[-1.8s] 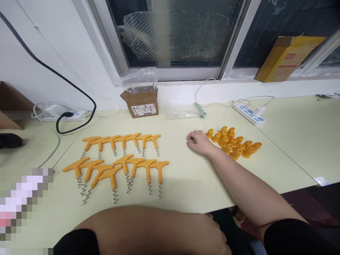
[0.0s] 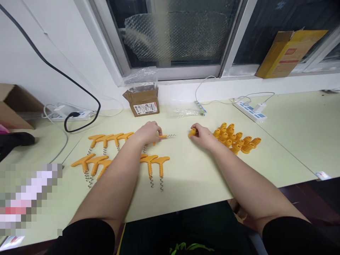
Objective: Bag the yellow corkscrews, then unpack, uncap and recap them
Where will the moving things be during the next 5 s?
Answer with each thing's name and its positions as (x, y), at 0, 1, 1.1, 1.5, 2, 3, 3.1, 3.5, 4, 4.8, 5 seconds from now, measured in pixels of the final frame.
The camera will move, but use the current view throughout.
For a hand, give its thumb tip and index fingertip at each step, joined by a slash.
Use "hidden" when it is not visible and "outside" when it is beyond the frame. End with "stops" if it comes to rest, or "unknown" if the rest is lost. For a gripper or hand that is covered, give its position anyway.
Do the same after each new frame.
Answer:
yellow T-handle corkscrew: (161, 137) (161, 138) (162, 139) (167, 134) (167, 137) (167, 139) (166, 139) (167, 139) (164, 137) (183, 121) (183, 122)
yellow corkscrew cap: (192, 132) (188, 134) (186, 135) (188, 134) (186, 138) (184, 138) (182, 139) (184, 140) (180, 138) (188, 127) (188, 127)
left hand: (160, 139)/(160, 136) (166, 138)/(161, 137) (167, 140)/(162, 136) (174, 134)/(169, 130) (174, 137)/(169, 133) (173, 138)/(168, 138) (173, 138)/(168, 138) (173, 140)/(168, 139) (170, 137)/(163, 136) (167, 155)/(162, 153) (168, 165)/(163, 159)
right hand: (192, 136)/(191, 130) (189, 140)/(185, 133) (187, 141)/(184, 134) (186, 140)/(186, 133) (183, 143)/(184, 138) (187, 141)/(186, 135) (185, 137)/(185, 137) (188, 126)/(184, 141) (184, 144)/(182, 134) (185, 132)/(190, 124) (186, 133)/(189, 126)

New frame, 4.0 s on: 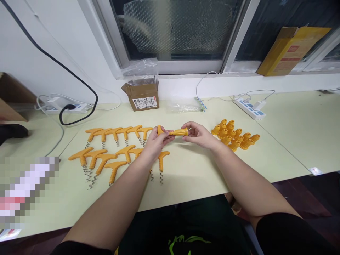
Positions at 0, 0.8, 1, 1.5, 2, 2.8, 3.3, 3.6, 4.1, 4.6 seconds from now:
yellow T-handle corkscrew: (164, 132) (183, 116) stops
yellow T-handle corkscrew: (161, 159) (161, 159) (162, 159) (164, 150) (166, 134) (161, 129) (166, 133) (165, 135) (163, 136) (162, 136)
yellow corkscrew cap: (181, 132) (189, 122) stops
yellow corkscrew cap: (216, 130) (216, 130) (216, 130) (215, 131) (201, 134) (192, 129) (189, 130) (186, 132) (183, 135) (183, 135)
left hand: (170, 132)/(163, 131) (167, 151)/(162, 148) (167, 160)/(162, 154) (163, 156)/(165, 149) (166, 133)/(165, 127) (164, 128)/(157, 132) (169, 130)/(166, 133) (174, 134)/(169, 133) stops
right hand: (184, 140)/(182, 130) (185, 128)/(190, 120) (186, 129)/(189, 122) (216, 124)/(217, 121) (203, 133)/(201, 130) (189, 134)/(194, 130) (189, 135)/(188, 129) (184, 136)/(184, 130) (183, 133)/(183, 135) (182, 140)/(181, 134)

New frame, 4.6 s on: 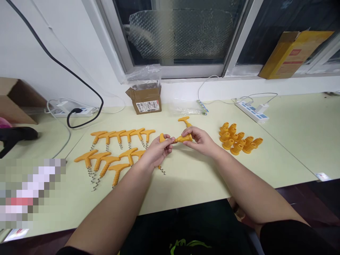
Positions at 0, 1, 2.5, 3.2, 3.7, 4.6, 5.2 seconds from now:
yellow T-handle corkscrew: (165, 140) (164, 142) (168, 146) (163, 142) (163, 145) (199, 111) (195, 118)
yellow corkscrew cap: (185, 139) (186, 141) (188, 146) (183, 137) (182, 140) (200, 121) (199, 127)
left hand: (177, 138)/(170, 138) (179, 144)/(168, 142) (183, 151)/(173, 147) (178, 144)/(171, 141) (178, 145)/(173, 143) (164, 144)/(161, 140) (161, 153)/(159, 150)
right hand: (184, 143)/(184, 138) (183, 143)/(185, 140) (184, 139)/(191, 148) (186, 144)/(185, 132) (185, 141)/(184, 140) (196, 126)/(199, 119) (196, 130)/(195, 122)

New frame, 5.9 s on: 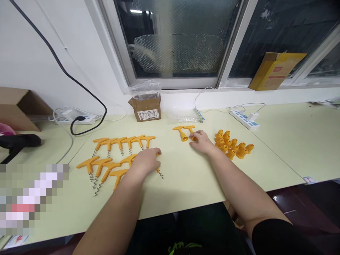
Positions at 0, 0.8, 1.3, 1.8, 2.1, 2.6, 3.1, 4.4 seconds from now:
yellow T-handle corkscrew: (158, 164) (169, 154) (173, 147) (169, 143) (168, 144) (166, 147) (165, 144) (168, 150)
yellow corkscrew cap: hidden hidden hidden (220, 136) (219, 135) (188, 150) (192, 141) (185, 148)
left hand: (157, 165)/(161, 155) (170, 158)/(176, 149) (173, 151)/(169, 138) (169, 144)/(167, 139) (169, 143)/(163, 141) (167, 144)/(165, 140) (167, 143)/(165, 140) (176, 150)/(166, 156)
right hand: (191, 143)/(189, 137) (186, 138)/(183, 136) (193, 132)/(193, 130) (222, 137)/(225, 136) (217, 140)/(220, 139) (190, 154)/(188, 151) (192, 147)/(191, 140) (184, 139)/(184, 149)

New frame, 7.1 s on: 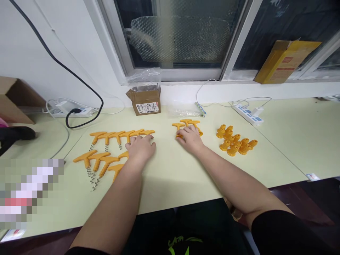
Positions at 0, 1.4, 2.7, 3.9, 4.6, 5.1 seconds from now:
yellow T-handle corkscrew: (148, 134) (162, 142) (163, 136) (169, 141) (166, 132) (168, 132)
yellow corkscrew cap: (220, 132) (218, 135) (194, 135) (187, 144) (182, 134) (170, 141)
left hand: (154, 142)/(152, 138) (163, 132)/(163, 133) (166, 132)/(165, 135) (178, 144)/(172, 142) (170, 137)/(160, 131) (171, 145)/(173, 141)
right hand: (177, 138)/(178, 135) (219, 132)/(218, 131) (191, 136)/(191, 132) (183, 136)/(182, 142) (185, 136)/(187, 132) (173, 150)/(168, 139)

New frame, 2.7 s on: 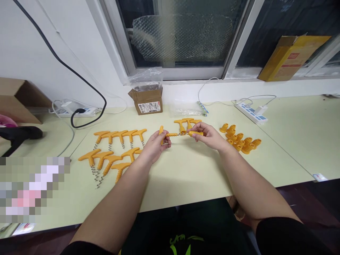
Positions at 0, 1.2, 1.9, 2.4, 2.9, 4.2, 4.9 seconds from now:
yellow T-handle corkscrew: (165, 135) (171, 140) (168, 131) (169, 131) (171, 127) stops
yellow T-handle corkscrew: (141, 134) (141, 134) (141, 134) (141, 134) (141, 134) (140, 132) (159, 126)
yellow corkscrew cap: (196, 134) (189, 143) (183, 133) (172, 140) (172, 134) stops
left hand: (168, 131)/(167, 134) (180, 143)/(174, 141) (172, 136)/(162, 130) (172, 144)/(175, 140) (173, 147)/(175, 137) (141, 137)/(141, 136) (163, 132)/(153, 127)
right hand: (192, 135)/(192, 131) (184, 135)/(184, 141) (186, 135)/(188, 131) (174, 149)/(170, 138) (176, 151)/(170, 137) (224, 138)/(229, 136) (225, 142)/(221, 136)

